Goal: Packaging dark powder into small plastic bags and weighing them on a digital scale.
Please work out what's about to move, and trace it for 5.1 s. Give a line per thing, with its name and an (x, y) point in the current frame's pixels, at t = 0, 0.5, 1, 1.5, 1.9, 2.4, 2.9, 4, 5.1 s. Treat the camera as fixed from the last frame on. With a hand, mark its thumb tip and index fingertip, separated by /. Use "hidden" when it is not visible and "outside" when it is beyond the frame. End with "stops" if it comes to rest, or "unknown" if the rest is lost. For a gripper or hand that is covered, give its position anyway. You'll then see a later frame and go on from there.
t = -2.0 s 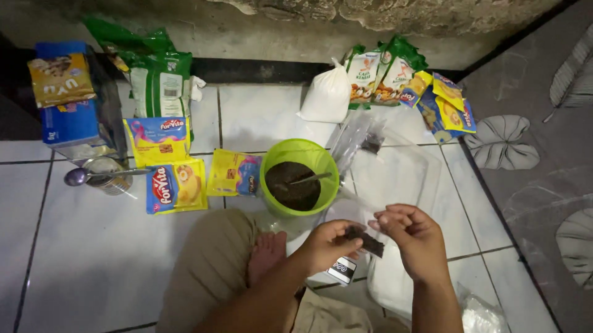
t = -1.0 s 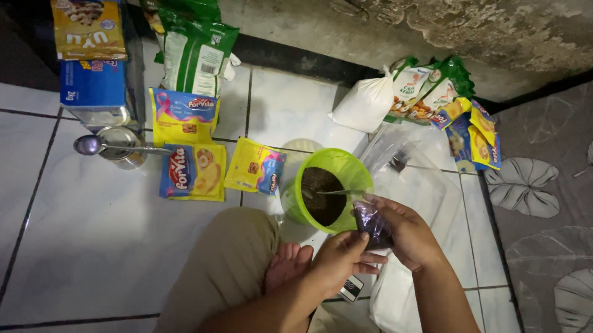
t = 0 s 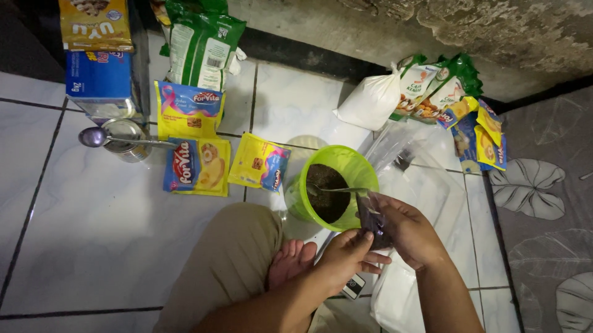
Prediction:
small clear plastic bag for powder: (372, 220) (370, 221) (370, 221) (370, 221) (370, 221) (380, 222) (383, 240) (372, 240) (370, 238)
left hand: (372, 234)/(381, 237) (372, 234)/(379, 240) (372, 234)/(380, 239) (372, 234)/(380, 238) (372, 235)/(379, 238) (373, 240)/(377, 234) (370, 238)/(373, 220) (333, 269)/(334, 261) (334, 264)/(337, 260)
right hand: (378, 202)/(364, 199) (380, 200)/(364, 196) (380, 202)/(364, 199) (379, 201)/(364, 196) (379, 202)/(365, 196) (411, 229)/(398, 210) (419, 239)/(410, 231) (400, 252)/(404, 247) (395, 252)/(400, 249)

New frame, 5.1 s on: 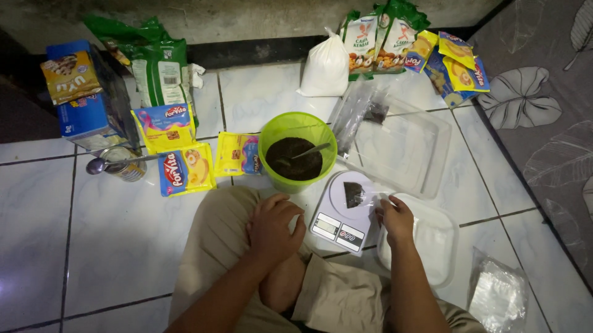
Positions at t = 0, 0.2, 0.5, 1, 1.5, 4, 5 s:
small clear plastic bag for powder: (357, 194) (357, 194) (357, 195) (357, 195) (355, 194) (374, 97) (386, 113)
left hand: (301, 214)/(304, 211) (302, 213)/(305, 209) (301, 216)/(304, 213) (300, 216)/(303, 213) (300, 215)/(303, 212) (297, 225)/(293, 219) (303, 220)/(304, 214)
right hand: (381, 200)/(389, 197) (381, 200)/(389, 197) (380, 201)/(388, 198) (380, 201)/(386, 199) (376, 199)/(381, 198) (383, 131)/(393, 129) (411, 245)/(419, 242)

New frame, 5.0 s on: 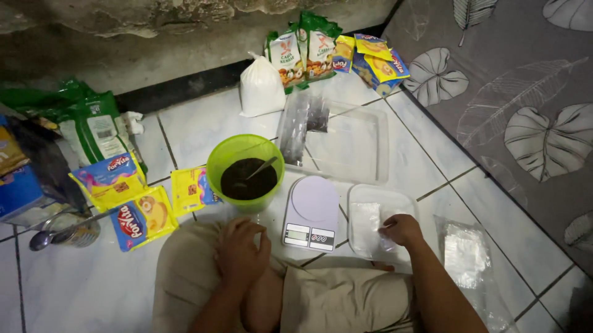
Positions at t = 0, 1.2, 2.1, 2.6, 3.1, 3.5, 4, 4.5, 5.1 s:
small clear plastic bag for powder: (385, 237) (321, 232) (315, 238) (319, 237) (317, 238) (320, 235) (317, 235) (282, 202) (209, 172)
metal spoon: (257, 171) (257, 171) (257, 171) (257, 171) (257, 171) (257, 171) (257, 171) (257, 171) (245, 174)
left hand: (264, 237)/(264, 231) (305, 230)/(298, 221) (313, 234)/(302, 224) (313, 237)/(303, 222) (311, 234)/(299, 221) (320, 242)/(306, 221) (317, 234)/(316, 233) (277, 202)/(282, 205) (197, 181)/(193, 178)
right hand: (378, 231)/(385, 227) (331, 238)/(333, 222) (323, 239)/(323, 232) (331, 232)/(335, 223) (329, 229)/(338, 231) (323, 241)/(319, 236) (331, 233)/(317, 235) (326, 198)/(310, 199) (256, 174)/(260, 179)

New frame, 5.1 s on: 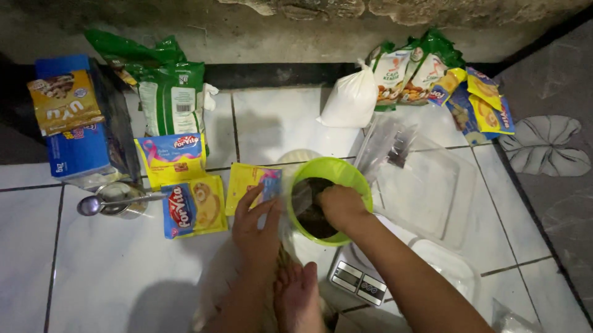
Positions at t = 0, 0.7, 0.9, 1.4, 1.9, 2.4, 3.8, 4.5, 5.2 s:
small clear plastic bag for powder: (295, 199) (298, 200) (299, 199) (311, 204) (320, 204) (320, 201) (305, 201) (312, 203) (311, 199)
metal spoon: (316, 198) (318, 204) (320, 203) (352, 196) (355, 200) (342, 196) (329, 202) (360, 195) (352, 187)
left hand: (278, 204)/(276, 201) (280, 204)/(281, 200) (280, 205)/(280, 200) (298, 208)/(297, 205) (308, 206)/(309, 202) (311, 200)/(312, 198) (286, 205)/(288, 202) (302, 205)/(301, 203) (298, 199)/(300, 197)
right hand: (329, 203)/(331, 208) (321, 206)/(328, 208) (325, 204)/(335, 208) (361, 201)/(360, 199) (360, 204)/(366, 205) (373, 201)/(372, 211) (329, 204)/(331, 203) (369, 199)/(366, 197) (377, 195)/(381, 205)

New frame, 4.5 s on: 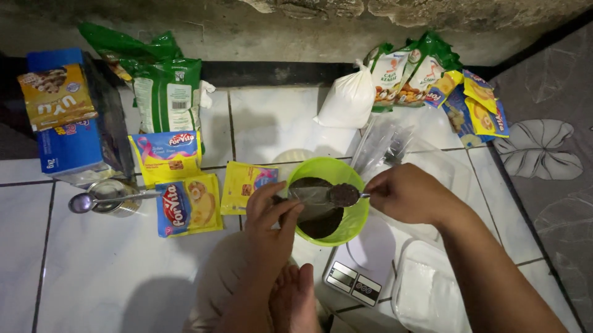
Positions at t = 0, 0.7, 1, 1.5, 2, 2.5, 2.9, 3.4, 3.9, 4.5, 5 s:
small clear plastic bag for powder: (309, 202) (308, 198) (300, 196) (305, 206) (362, 242) (406, 273) (382, 250) (381, 249) (379, 250) (390, 286) (362, 244)
metal spoon: (357, 195) (350, 187) (366, 183) (341, 193) (320, 201) stops
left hand: (299, 204)/(298, 202) (295, 198)/(297, 196) (279, 199)/(281, 196) (283, 205)/(287, 204) (322, 256)/(315, 229) (316, 294)/(317, 277) (316, 275)/(316, 259) (318, 277)/(318, 260) (312, 277)/(314, 265) (383, 297)/(368, 260) (362, 261)/(361, 246)
right hand: (366, 199)/(363, 197) (375, 194)/(378, 205) (385, 197)/(386, 200) (318, 228)/(313, 180) (386, 241)/(360, 231) (431, 261)/(412, 256) (401, 246)/(395, 239) (411, 252)/(413, 245) (401, 252)/(405, 246) (416, 272)/(414, 270) (375, 238)/(362, 226)

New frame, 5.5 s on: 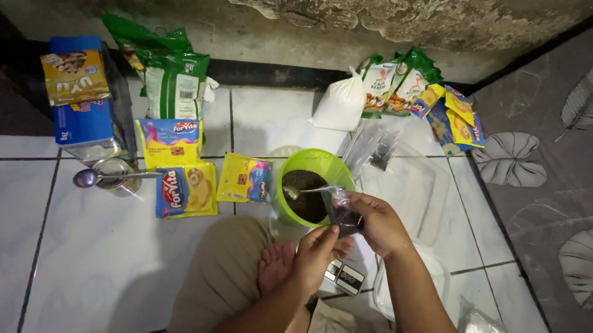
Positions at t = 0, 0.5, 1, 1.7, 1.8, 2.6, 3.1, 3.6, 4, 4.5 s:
right hand: (351, 200)/(340, 197) (353, 205)/(342, 200) (352, 202)/(342, 200) (353, 203)/(342, 200) (354, 203)/(342, 200) (350, 204)/(341, 202) (354, 204)/(342, 201) (351, 205)/(341, 204) (354, 204)/(342, 202) (368, 228)/(357, 217)

